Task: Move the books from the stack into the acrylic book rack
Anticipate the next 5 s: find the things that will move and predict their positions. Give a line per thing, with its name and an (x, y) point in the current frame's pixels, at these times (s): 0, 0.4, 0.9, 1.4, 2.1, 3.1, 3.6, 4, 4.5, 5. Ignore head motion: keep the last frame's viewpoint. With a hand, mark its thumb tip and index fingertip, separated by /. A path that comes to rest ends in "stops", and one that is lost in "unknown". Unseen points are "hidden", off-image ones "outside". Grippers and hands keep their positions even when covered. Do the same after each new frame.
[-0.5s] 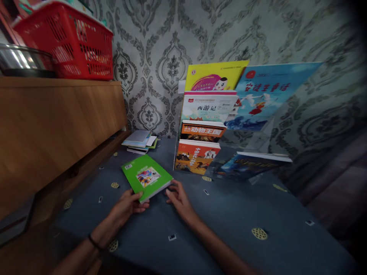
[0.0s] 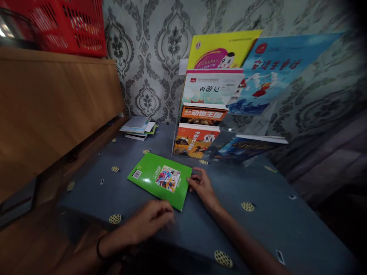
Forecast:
green Journey to the West book: (161, 178) (164, 182) (174, 186) (174, 186) (171, 182) (168, 177) (164, 186) (166, 185) (169, 192) (172, 191)
left hand: (174, 209)/(172, 215) (156, 164)/(157, 157) (160, 171)/(160, 164) (164, 173)/(168, 166) (158, 173)/(167, 168) unknown
right hand: (184, 176)/(192, 169) (186, 177)/(190, 171) (192, 176)/(196, 170) unknown

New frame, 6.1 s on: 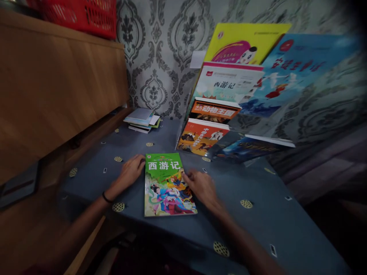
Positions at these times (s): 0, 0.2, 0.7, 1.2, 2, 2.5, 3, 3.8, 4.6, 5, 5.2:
left hand: (144, 162)/(146, 162) (147, 162)/(149, 156) (147, 163)/(150, 158) (148, 162)/(150, 157) (176, 165)/(179, 159) (180, 173)/(185, 169) (185, 191)/(191, 187) (188, 212)/(199, 212) (152, 164)/(157, 158) stops
right hand: (180, 173)/(185, 180) (162, 169)/(161, 165) (140, 170)/(143, 154) (159, 168)/(159, 155) (185, 151)/(176, 146) (182, 152)/(175, 147) (182, 152)/(174, 148) (180, 155)/(173, 150) (146, 183)/(148, 169) (131, 219)/(138, 191) (128, 237)/(135, 202)

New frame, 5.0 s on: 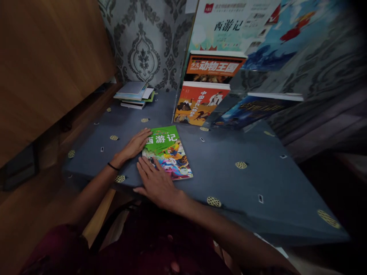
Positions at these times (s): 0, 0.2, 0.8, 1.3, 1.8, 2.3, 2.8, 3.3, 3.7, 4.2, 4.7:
green Journey to the West book: (165, 152) (166, 153) (165, 153) (164, 153) (165, 153) (166, 153) (169, 151) (171, 150) (169, 143) (164, 140) (162, 162)
left hand: (149, 139)/(153, 133) (149, 139)/(154, 133) (148, 139)/(152, 133) (147, 140)/(147, 132) (148, 141)/(148, 133) (149, 137)/(147, 128) (156, 124)/(157, 130) (155, 124)/(161, 128) (158, 128)/(161, 125) (145, 141)/(156, 136) (141, 164)/(158, 159)
right hand: (133, 187)/(137, 164) (132, 201)/(135, 173) (173, 188)/(180, 165) (177, 182)/(183, 163) (171, 149)/(173, 136) (172, 140)/(174, 131) (181, 134)/(183, 122) (186, 127)/(182, 128) (189, 122)/(187, 122) (191, 145)/(184, 136) (187, 179)/(174, 171)

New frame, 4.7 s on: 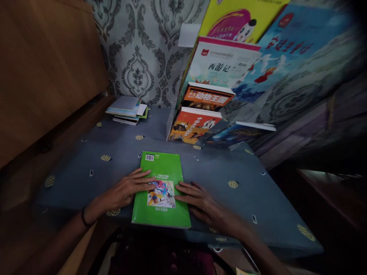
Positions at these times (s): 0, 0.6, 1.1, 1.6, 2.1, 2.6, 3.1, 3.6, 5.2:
green Journey to the West book: (161, 188) (161, 189) (162, 189) (160, 187) (160, 186) (162, 188) (163, 191) (170, 185) (164, 155)
left hand: (137, 191)/(157, 187) (133, 199)/(156, 189) (143, 196)/(157, 189) (162, 185)/(165, 165) (166, 215)/(177, 202) (144, 232)/(163, 214) (146, 229)/(163, 214) (155, 194)/(158, 179) unknown
right hand: (188, 206)/(174, 198) (141, 169)/(137, 158) (151, 172)/(151, 158) (171, 165)/(165, 155) (171, 165)/(165, 155) (175, 189)/(166, 180) (181, 233)/(172, 210) (191, 194)/(184, 182) (180, 165)/(175, 157)

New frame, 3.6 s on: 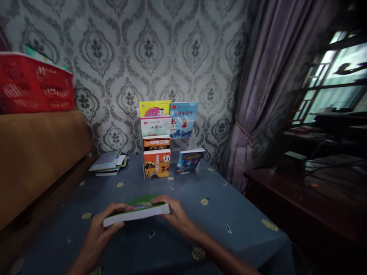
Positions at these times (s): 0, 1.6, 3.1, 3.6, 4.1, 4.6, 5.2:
green Journey to the West book: (138, 209) (137, 190) (167, 190) (197, 122) (198, 119) (194, 126) (190, 128)
right hand: (154, 212)/(150, 205) (149, 195)/(148, 191) (186, 184)/(181, 183) (216, 122)/(208, 117) (209, 118)/(208, 111) (202, 125)/(202, 121) (199, 125)/(197, 121)

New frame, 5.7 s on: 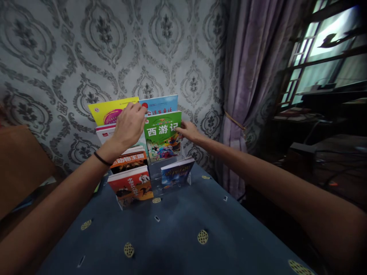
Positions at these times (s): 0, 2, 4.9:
left hand: (146, 117)/(148, 116) (147, 120)/(147, 121) (76, 192)/(77, 191)

